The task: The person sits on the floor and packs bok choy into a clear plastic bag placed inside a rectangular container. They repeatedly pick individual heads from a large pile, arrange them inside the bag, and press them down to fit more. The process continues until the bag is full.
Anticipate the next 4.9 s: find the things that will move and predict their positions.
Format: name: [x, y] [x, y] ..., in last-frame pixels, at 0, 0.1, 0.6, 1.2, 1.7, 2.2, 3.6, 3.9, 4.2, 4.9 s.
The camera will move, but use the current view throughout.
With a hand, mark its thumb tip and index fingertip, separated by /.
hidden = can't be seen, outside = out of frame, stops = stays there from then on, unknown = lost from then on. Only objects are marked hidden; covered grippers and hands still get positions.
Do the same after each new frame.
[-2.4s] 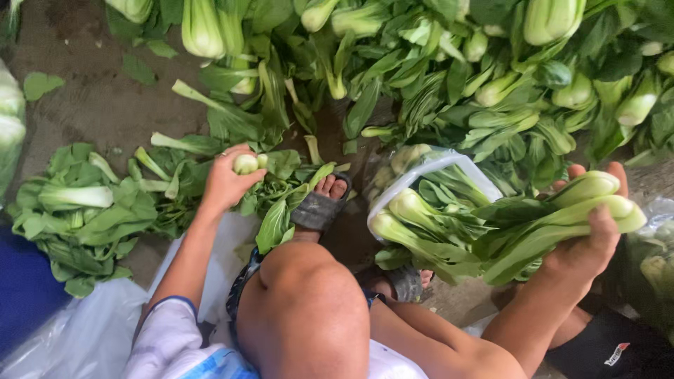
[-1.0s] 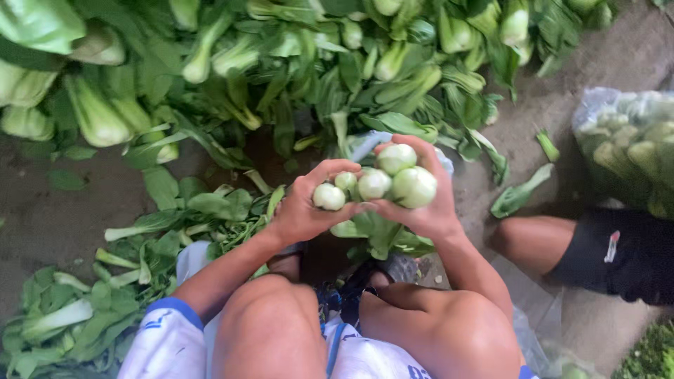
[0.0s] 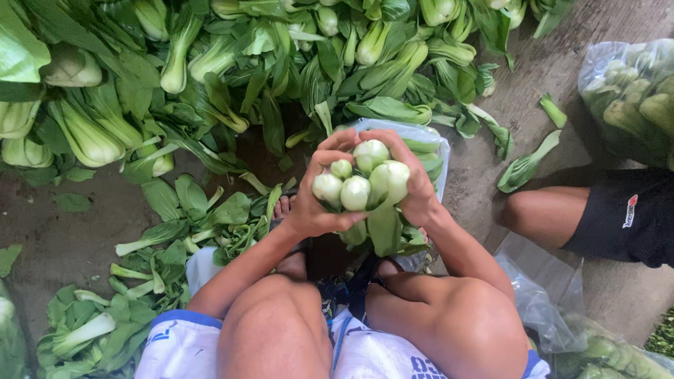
clear plastic bag of bok choy: [419, 163] [419, 163] [419, 163] [419, 163] [372, 189] [377, 187] [386, 174] [392, 179] [388, 194] [338, 180]
bunch of bok choy: [374, 179] [373, 178] [367, 144] [475, 122] [378, 144] [411, 145] [388, 155] [388, 155] [388, 155] hidden
pair of small bok choy: [332, 183] [334, 179] [339, 160] [451, 140] [363, 151] hidden hidden hidden hidden hidden
left hand: [365, 217]/[347, 156] [365, 215]/[346, 140] [384, 181]/[343, 113] [366, 120]/[355, 94] [366, 115]/[361, 119] [374, 116]/[369, 108] [337, 217]/[333, 212] [338, 222]/[333, 214] [332, 219]/[321, 203] [285, 148]/[279, 140]
right hand: [411, 175]/[363, 138] [412, 169]/[360, 141] [390, 182]/[396, 113] [428, 172]/[499, 81] [373, 169]/[392, 115] [375, 153]/[371, 117] [354, 224]/[350, 173] [351, 230]/[344, 181] [438, 197]/[443, 181] [382, 214]/[389, 203]

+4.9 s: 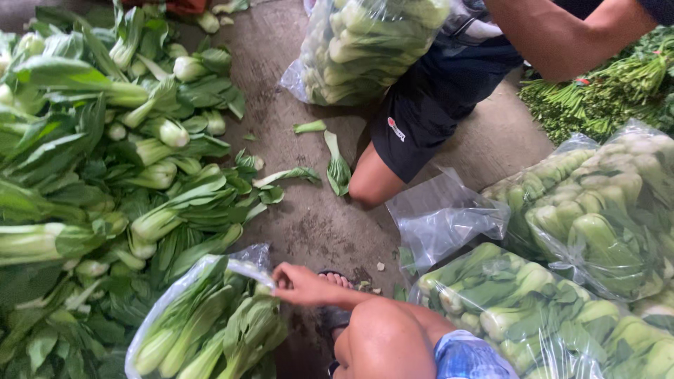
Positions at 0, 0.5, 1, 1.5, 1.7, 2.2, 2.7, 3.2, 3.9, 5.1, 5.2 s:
clear plastic bag of bok choy: [205, 321] [222, 310] [227, 300] [229, 324] [242, 324] [232, 320] stops
bok choy head: [174, 216] [174, 216] [174, 216] [174, 216] [174, 216] [174, 216] [267, 172] [244, 203] [281, 189] [258, 268] [256, 280]
bok choy head: hidden hidden hidden hidden hidden hidden [193, 234] [213, 191] [250, 188] [231, 242] [225, 249]
bok choy head: hidden hidden hidden hidden hidden hidden [130, 220] [130, 220] [137, 225] [214, 279] [206, 291]
left hand: [165, 340]/[158, 339] [204, 275]/[205, 261] [193, 263]/[200, 253] [217, 262]/[227, 259] [222, 263]/[231, 253] [187, 242]/[164, 233] [203, 255]/[171, 251] [218, 209]/[191, 193] [154, 245]/[120, 240] [272, 301]/[193, 236] [265, 306]/[193, 241]
right hand: [272, 295]/[273, 280] [275, 304]/[278, 304] [277, 304]/[276, 288] [301, 281]/[280, 269] [304, 280]/[292, 270] [163, 210]/[141, 181] [258, 156]/[262, 139] [243, 180]/[225, 178] [286, 171]/[248, 164] [269, 301]/[220, 219] [278, 297]/[218, 225]

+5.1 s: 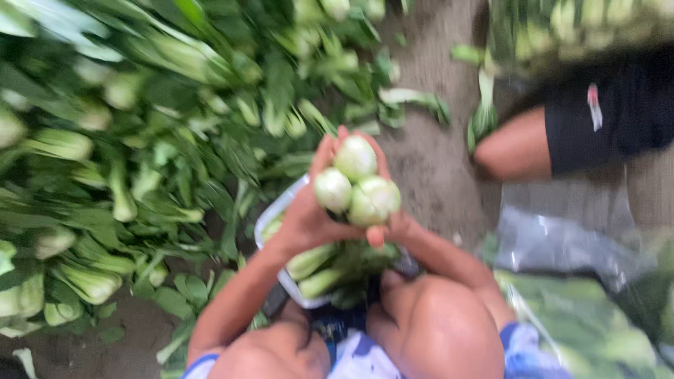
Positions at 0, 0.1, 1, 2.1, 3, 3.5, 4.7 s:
clear plastic bag of bok choy: [311, 263] [311, 263] [312, 228] [326, 227] [321, 216] [324, 212] [328, 197]
bok choy head: [374, 200] [366, 211] [364, 235] [346, 189] hidden hidden hidden
bok choy head: [356, 158] [348, 162] [358, 215] [340, 174] [331, 193] [331, 193] hidden
bok choy head: [333, 189] [323, 199] [360, 237] hidden [385, 233] [361, 234] hidden
bok choy head: [90, 282] [90, 282] [90, 282] [90, 282] [90, 282] [90, 282] [67, 264]
left hand: [371, 238]/[326, 133] [361, 238]/[323, 138] [365, 256]/[344, 196] [346, 210]/[321, 170] [389, 248]/[368, 212] [367, 220]/[364, 205] [95, 247]/[60, 278]
right hand: [381, 245]/[357, 128] [396, 250]/[356, 135] [383, 217]/[386, 214] [333, 155]/[343, 154] [387, 223]/[384, 215] [389, 218]/[402, 224] [387, 193]/[397, 196]

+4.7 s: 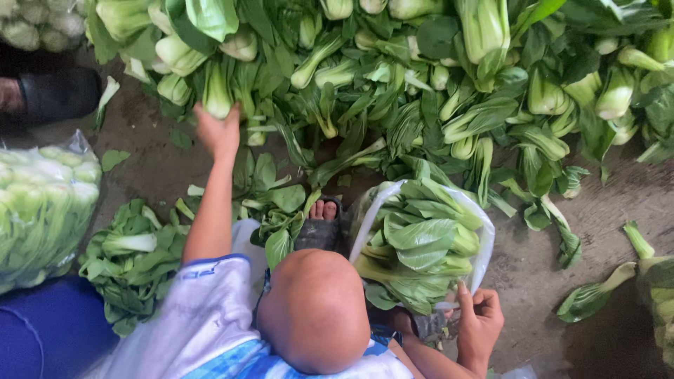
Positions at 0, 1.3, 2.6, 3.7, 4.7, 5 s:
clear plastic bag of bok choy: [421, 244] [410, 256] [437, 229] stops
bok choy head: [217, 93] [435, 304] [447, 267] stops
left hand: [240, 99]/[198, 93] [420, 309]/[442, 293] [404, 169]/[407, 162] [400, 177]/[394, 183] [430, 133]/[424, 123] [446, 155]/[425, 135]
right hand: [464, 290]/[470, 301] [448, 323]/[444, 335] [490, 271]/[501, 271] [409, 284]/[400, 264] [469, 160]/[456, 136] [503, 187]/[520, 161]

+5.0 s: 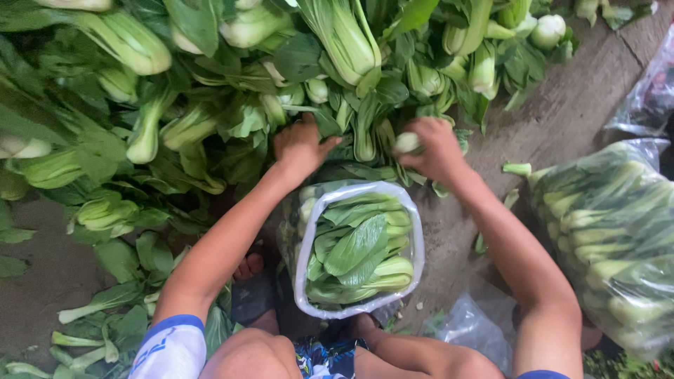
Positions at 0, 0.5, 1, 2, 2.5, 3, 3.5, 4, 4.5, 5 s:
pair of bok choy heads: hidden [278, 165] [256, 219] [171, 230] [187, 206] [248, 225] [231, 176] [289, 167] [316, 229] [318, 245]
bunch of bok choy: [409, 143] [377, 157] [484, 159] [435, 127] [339, 110] [311, 141] [440, 113] [458, 131] [438, 218] [376, 231]
left hand: [336, 142]/[308, 125] [283, 191]/[287, 153] [250, 250]/[249, 209] [217, 245]/[192, 171] [196, 204]/[198, 169] [244, 228]/[259, 190] [283, 204]/[233, 121] [340, 218]/[289, 101] [357, 266]/[356, 182] [355, 275]/[347, 187]
right hand: [397, 161]/[404, 132] [378, 159]/[365, 152] [490, 154]/[509, 130] [403, 154]/[431, 103] [330, 151]/[331, 84] [323, 153]/[313, 118] [409, 136]/[459, 81] [415, 164]/[480, 98] [409, 288]/[418, 163] [383, 290]/[379, 198]

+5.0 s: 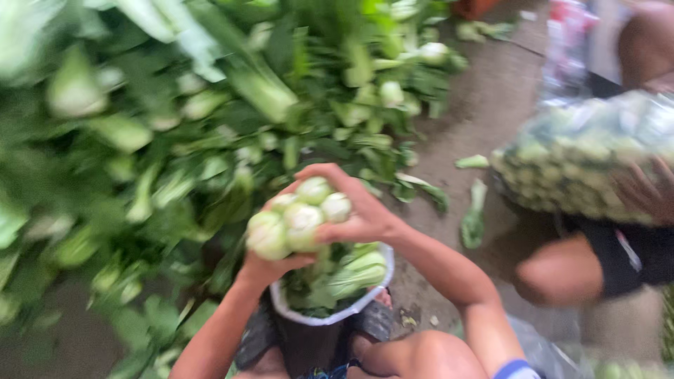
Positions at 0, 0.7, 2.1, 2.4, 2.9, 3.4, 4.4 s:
clear plastic bag of bok choy: [335, 279] [335, 279] [330, 292] [317, 246] [307, 241] [304, 251] [300, 244]
pair of bok choy heads: [271, 230] [256, 253] [343, 261] [383, 280] [318, 288] [315, 311] [307, 310]
bunch of bok choy: [316, 208] [296, 231] [355, 220] [395, 232] [315, 266] [310, 289] [313, 276]
left hand: [321, 262]/[291, 187] [284, 272]/[269, 225] [249, 275]/[274, 225] [260, 277]/[253, 268] [308, 313]/[315, 305] [307, 336]/[313, 327] [290, 254]/[291, 248]
right hand: [318, 239]/[302, 175] [319, 268]/[294, 199] [348, 292]/[347, 193] [397, 304]/[388, 198] [340, 311]/[309, 249] [334, 332]/[303, 273] [297, 301]/[281, 279]

